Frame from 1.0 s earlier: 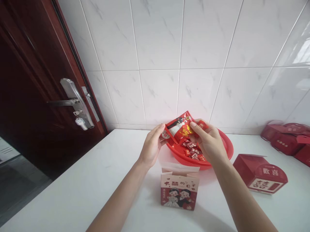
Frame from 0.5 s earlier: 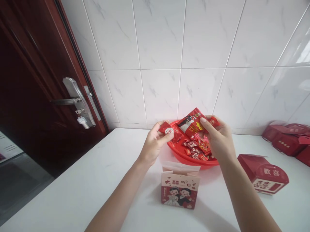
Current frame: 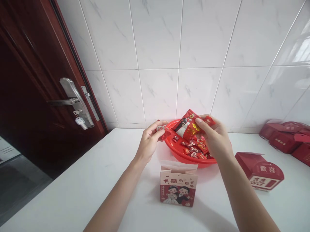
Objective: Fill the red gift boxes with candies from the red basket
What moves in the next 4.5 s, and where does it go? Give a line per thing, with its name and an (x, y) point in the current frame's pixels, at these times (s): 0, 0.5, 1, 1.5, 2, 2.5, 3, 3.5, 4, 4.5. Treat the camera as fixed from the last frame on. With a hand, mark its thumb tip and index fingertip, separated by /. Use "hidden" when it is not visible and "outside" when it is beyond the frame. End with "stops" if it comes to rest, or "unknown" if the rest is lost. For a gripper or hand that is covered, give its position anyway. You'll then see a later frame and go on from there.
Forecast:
red snack packet with bride and groom picture: (188, 126) (183, 130) (181, 130) (187, 143) (181, 155) (181, 154) (180, 159) (179, 174) (179, 174) hidden
small red candy packet with white round label: (163, 132) (165, 134) (165, 142) (154, 145) (163, 152) (163, 153) (162, 157) stops
small orange-red candy packet: (208, 121) (204, 123) (204, 124) (211, 130) (202, 142) (198, 140) (197, 147) (190, 156) (185, 153) (180, 169)
left hand: (167, 129)/(168, 123) (181, 139)/(183, 136) (186, 146)/(187, 143) (161, 156)/(166, 160) (169, 163)/(172, 174) (171, 164)/(168, 170) (173, 179)/(172, 168) (173, 180)/(175, 160) (173, 180)/(176, 160) (174, 182)/(177, 163)
right hand: (196, 118)/(197, 123) (192, 120)/(191, 126) (190, 121)/(191, 130) (195, 130)/(199, 139) (186, 150)/(191, 154) (186, 144)/(189, 152) (188, 150)/(192, 159) (197, 158)/(199, 165) (182, 158)/(179, 161) (181, 168)/(183, 173)

